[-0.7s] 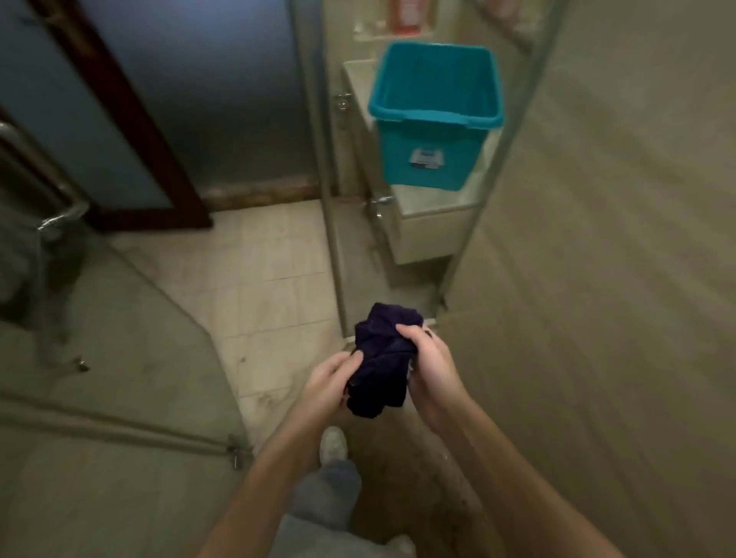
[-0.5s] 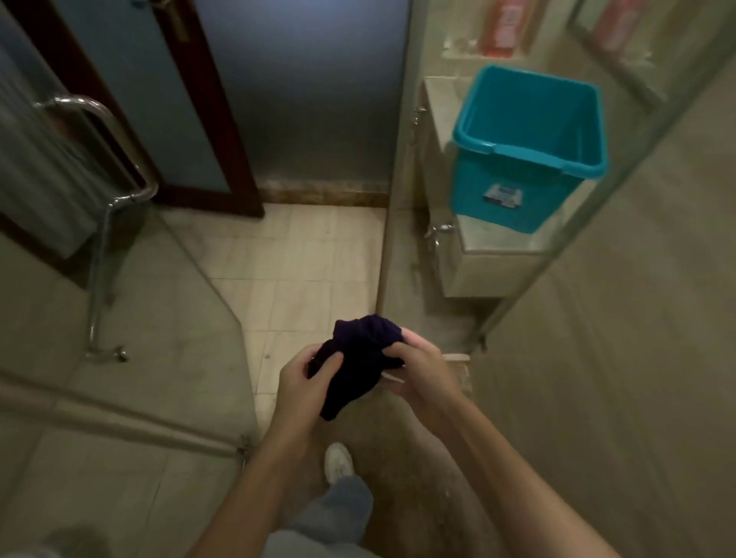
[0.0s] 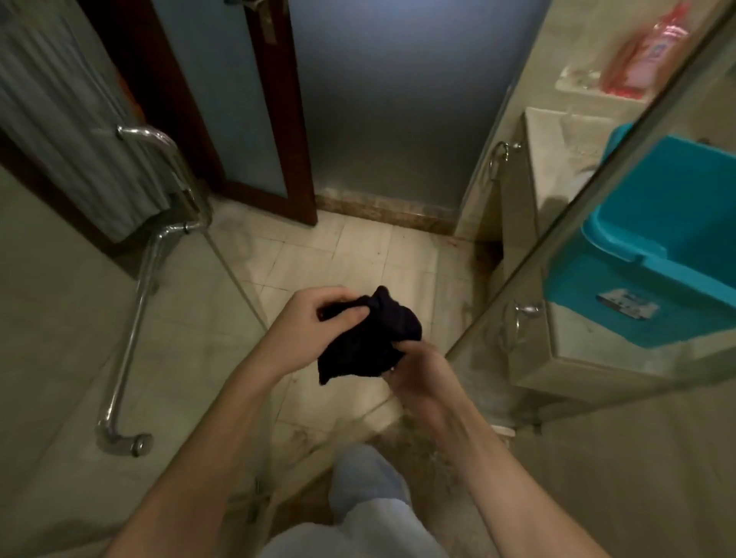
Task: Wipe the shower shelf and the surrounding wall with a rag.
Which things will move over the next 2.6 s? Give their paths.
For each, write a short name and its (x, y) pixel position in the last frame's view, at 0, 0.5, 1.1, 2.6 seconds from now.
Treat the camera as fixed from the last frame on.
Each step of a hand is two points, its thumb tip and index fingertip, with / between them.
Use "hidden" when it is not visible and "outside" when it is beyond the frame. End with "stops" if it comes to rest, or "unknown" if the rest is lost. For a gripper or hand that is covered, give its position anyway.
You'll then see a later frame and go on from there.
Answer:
dark purple rag: (368, 338) (348, 153) (465, 94) (563, 152)
left hand: (364, 310)/(373, 309) (377, 140)/(383, 139) (473, 91)/(477, 86) (550, 146)/(561, 149)
right hand: (389, 349)/(377, 320) (382, 145)/(380, 121) (483, 97)/(484, 93) (562, 159)/(570, 158)

